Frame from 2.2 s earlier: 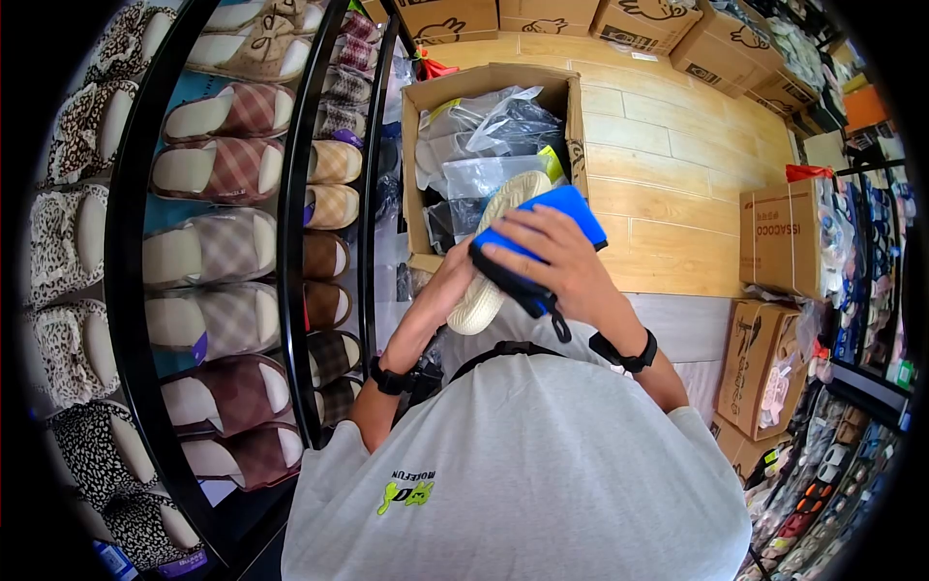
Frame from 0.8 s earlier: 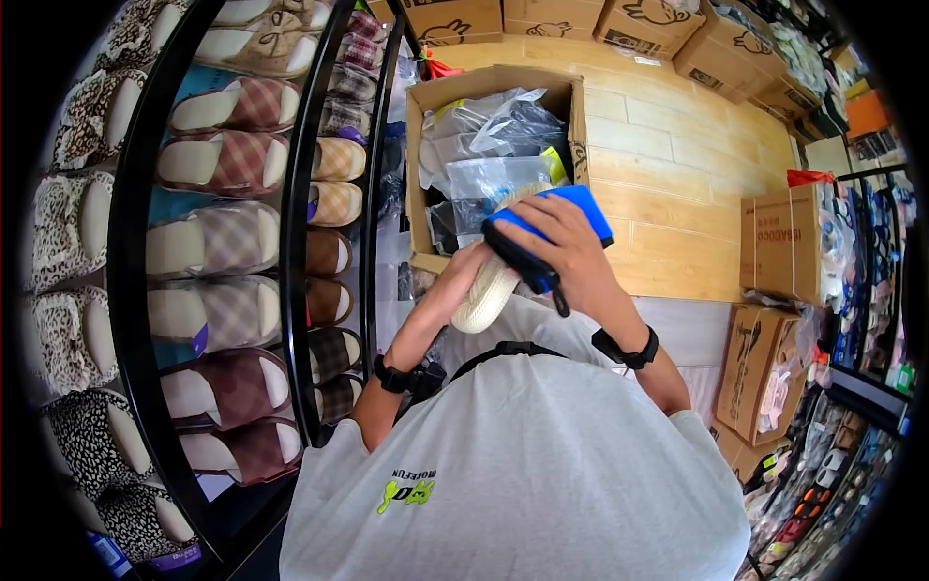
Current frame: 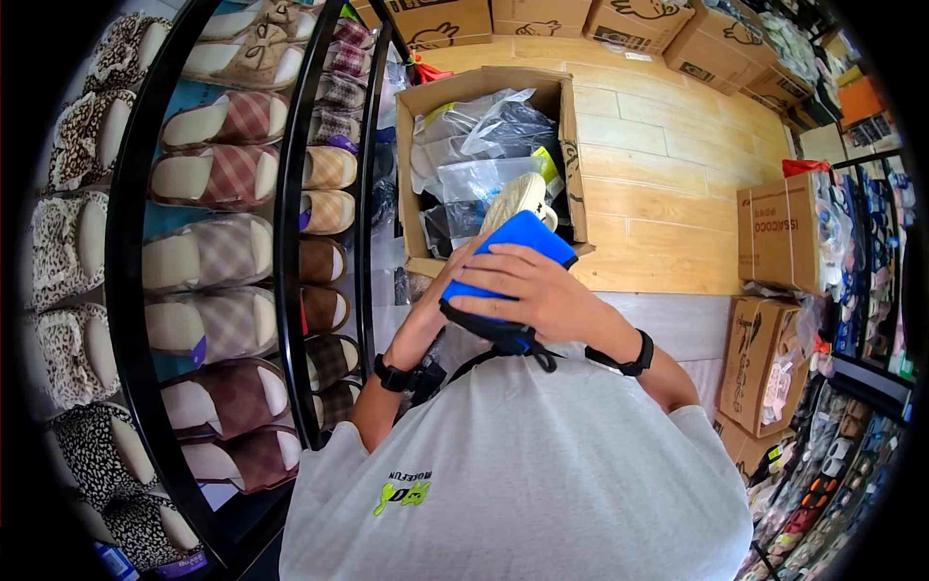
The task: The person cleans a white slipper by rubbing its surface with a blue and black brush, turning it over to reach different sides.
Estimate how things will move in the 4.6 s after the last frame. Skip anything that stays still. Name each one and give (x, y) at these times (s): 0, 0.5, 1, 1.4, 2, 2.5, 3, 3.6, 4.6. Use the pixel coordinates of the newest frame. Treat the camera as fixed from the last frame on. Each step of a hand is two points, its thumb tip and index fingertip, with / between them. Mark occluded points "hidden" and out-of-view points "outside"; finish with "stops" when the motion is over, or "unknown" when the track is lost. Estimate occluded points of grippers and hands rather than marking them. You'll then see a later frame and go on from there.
blue and black brush: (508, 277) (507, 271) (516, 261) (523, 258) (541, 237) (547, 233) (550, 235) (531, 263) (535, 242)
left hand: (471, 258)/(485, 230) (460, 260)/(476, 234) (450, 272)/(469, 242) (452, 273)/(470, 243) (453, 279)/(469, 243) (460, 278)/(475, 243) (474, 278)/(493, 245) (470, 259)/(483, 244) (467, 254)/(488, 245)
right hand: (506, 311)/(455, 290) (499, 307)/(451, 282) (503, 294)/(460, 266) (507, 286)/(472, 253) (514, 266)/(492, 225) (518, 261)/(499, 221) (527, 260)/(506, 219) (518, 290)/(483, 259) (517, 271)/(483, 234)

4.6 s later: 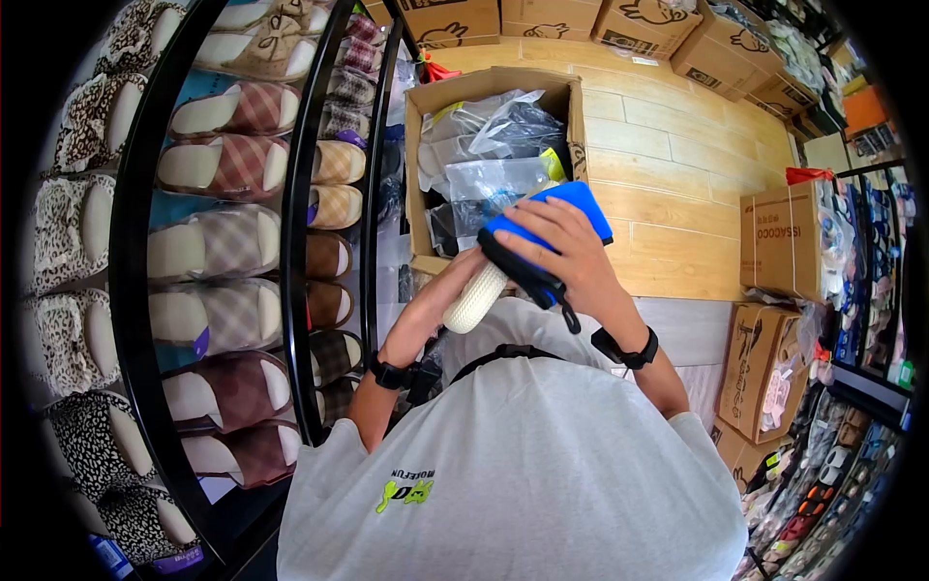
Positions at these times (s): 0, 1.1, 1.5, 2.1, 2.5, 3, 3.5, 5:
blue and black brush: (546, 240) (531, 258) (532, 251) (536, 253) (538, 248) (547, 244) (558, 237) (551, 237)
left hand: (475, 251)/(496, 243) (462, 270)/(482, 249) (466, 276)/(484, 250) (472, 274)/(491, 246) (472, 271)/(492, 246) (478, 258)/(498, 251) (487, 272)/(505, 239) (492, 286)/(504, 243)
right hand: (527, 269)/(495, 230) (516, 283)/(482, 252) (517, 284)/(481, 250) (516, 284)/(488, 247) (522, 274)/(491, 238) (531, 273)/(502, 235) (534, 261)/(517, 215) (527, 265)/(502, 221)

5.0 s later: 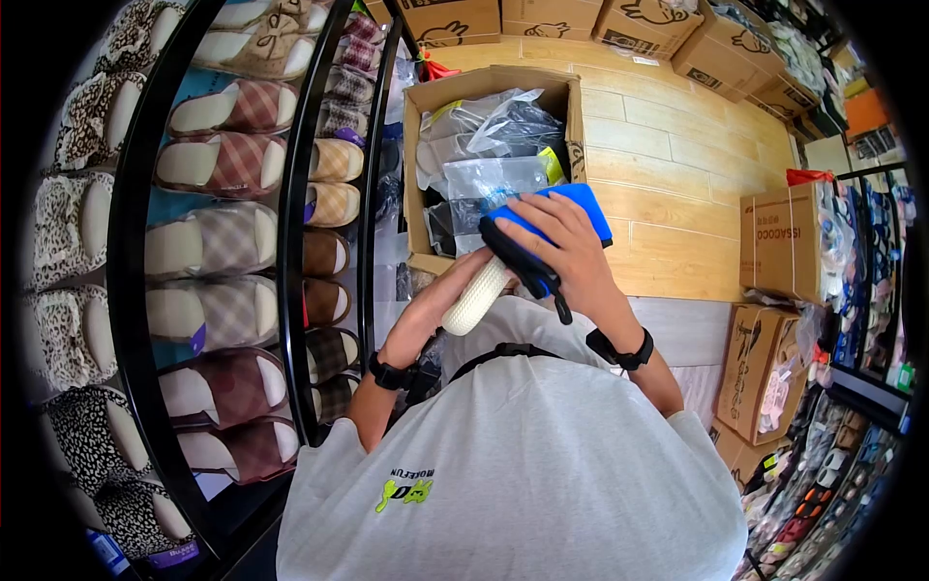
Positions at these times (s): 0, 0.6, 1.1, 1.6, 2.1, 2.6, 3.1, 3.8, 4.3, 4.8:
white slipper: (502, 263) (501, 255) (504, 257) (504, 261) (503, 260) (498, 258) (495, 254) (494, 251) stops
left hand: (486, 284)/(499, 241) (482, 240)/(503, 237) (472, 274)/(489, 244) (474, 285)/(490, 248) (471, 285)/(494, 247) (463, 284)/(480, 253) (465, 251)/(495, 264) (466, 250)/(496, 261) (462, 227)/(487, 264) (463, 257)/(490, 252)
right hand: (522, 263)/(497, 220) (520, 271)/(487, 235) (524, 277)/(489, 242) (524, 267)/(499, 225) (525, 262)/(501, 217) (519, 272)/(489, 233) (520, 261)/(491, 218) (522, 270)/(488, 230) (530, 251)/(505, 206) (521, 274)/(489, 235)

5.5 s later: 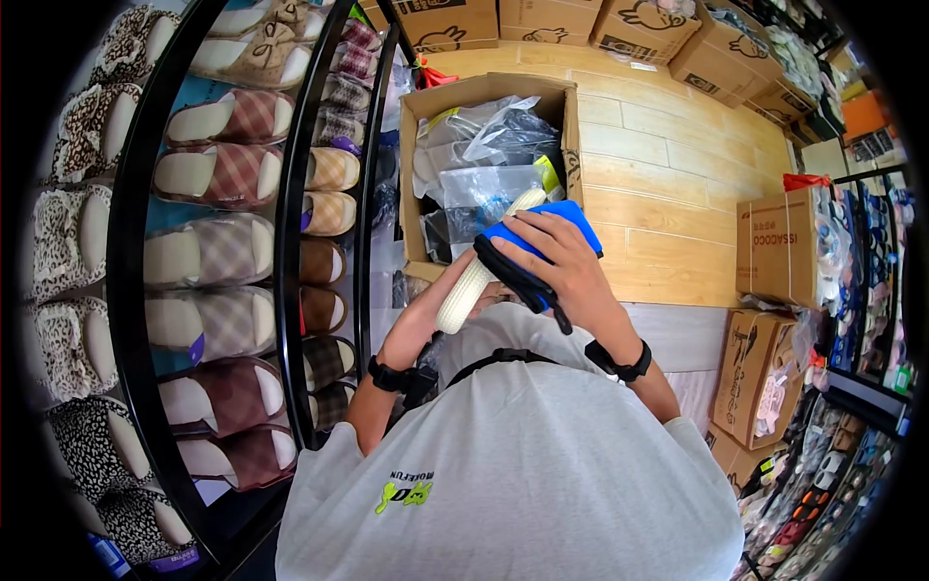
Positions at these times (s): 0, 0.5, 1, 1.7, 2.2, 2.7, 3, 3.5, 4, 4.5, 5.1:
blue and black brush: (539, 253) (523, 264) (519, 266) (518, 265) (530, 253) (525, 255) (519, 257) (523, 260) (516, 272) (518, 265) (536, 242)
left hand: (456, 289)/(472, 264) (453, 289)/(466, 260) (447, 269)/(466, 257) (454, 232)/(482, 268) (462, 234)/(489, 269) (455, 252)/(481, 276) (452, 253)/(479, 273) (455, 251)/(482, 274) (450, 255)/(480, 282) (456, 247)/(489, 269) (465, 234)/(499, 273)
right hand: (525, 277)/(493, 240) (512, 290)/(474, 256) (509, 295)/(471, 260) (512, 283)/(475, 249) (515, 275)/(485, 232) (505, 283)/(479, 238) (504, 280)/(474, 241) (504, 285)/(476, 243) (505, 295)/(472, 259) (507, 290)/(474, 252) (515, 265)/(492, 218)

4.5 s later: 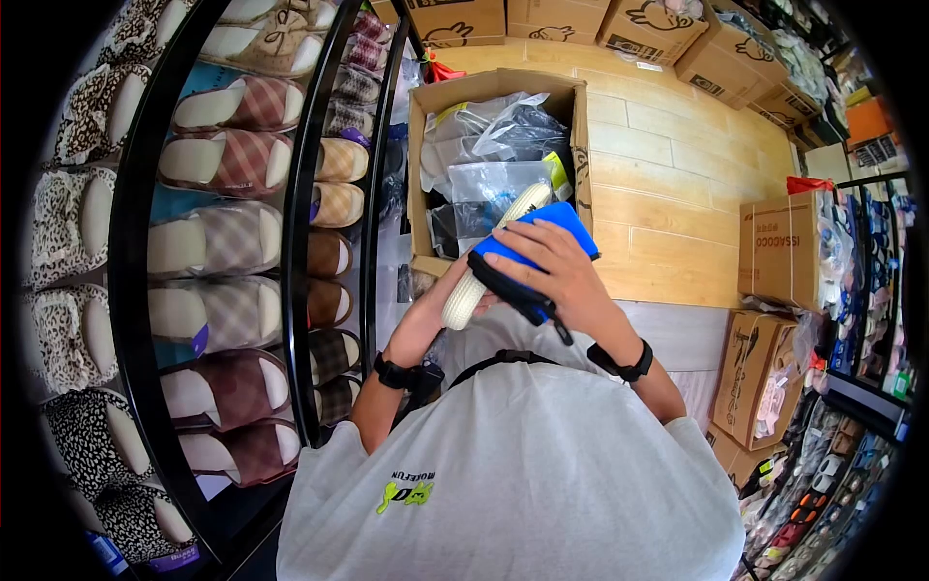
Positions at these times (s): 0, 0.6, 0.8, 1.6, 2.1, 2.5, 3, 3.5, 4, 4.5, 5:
blue and black brush: (533, 259) (551, 235) (536, 254) (541, 251) (543, 244) (541, 248) (551, 240) (548, 245) (534, 262) stops
left hand: (467, 240)/(499, 263) (477, 227)/(511, 267) (475, 233)/(502, 275) (478, 234)/(508, 272) (479, 232)/(505, 273) (469, 233)/(491, 273) (476, 224)/(499, 270) (475, 237)/(499, 277) (463, 279)/(479, 256) (451, 249)/(478, 264) (467, 254)/(490, 248)
right hand: (521, 283)/(490, 244) (530, 258)/(509, 210) (521, 276)/(492, 238) (527, 271)/(504, 228) (526, 267)/(500, 223) (524, 271)/(497, 231) (532, 264)/(510, 221) (530, 267)/(504, 231) (521, 284)/(488, 252) stops

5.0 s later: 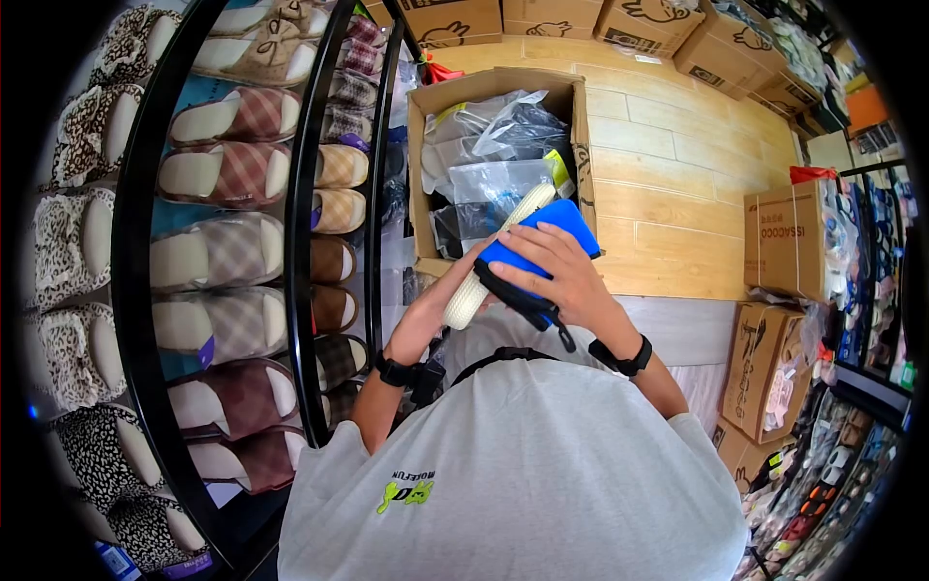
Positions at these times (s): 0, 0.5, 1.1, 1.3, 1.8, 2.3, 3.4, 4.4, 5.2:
white slipper: (495, 254) (487, 253) (467, 266) (462, 254) (460, 222) (476, 206) (471, 240) (458, 251) (455, 250)
blue and black brush: (536, 260) (533, 259) (510, 240) (497, 231) (499, 199) (497, 218) (500, 241) (499, 242) (485, 251)
left hand: (469, 257)/(493, 251) (464, 245)/(492, 258) (439, 251)/(474, 277) (434, 246)/(468, 269) (411, 227)/(451, 225) (435, 238)/(452, 212) (451, 272)/(463, 240) (433, 288)/(457, 246) (424, 234)/(456, 252)
right hand: (527, 283)/(492, 257) (521, 283)/(490, 254) (488, 274)/(471, 231) (468, 268)/(454, 220) (472, 239)/(446, 178) (472, 257)/(438, 210) (493, 272)/(450, 228) (487, 267)/(446, 230) (481, 274)/(441, 249)

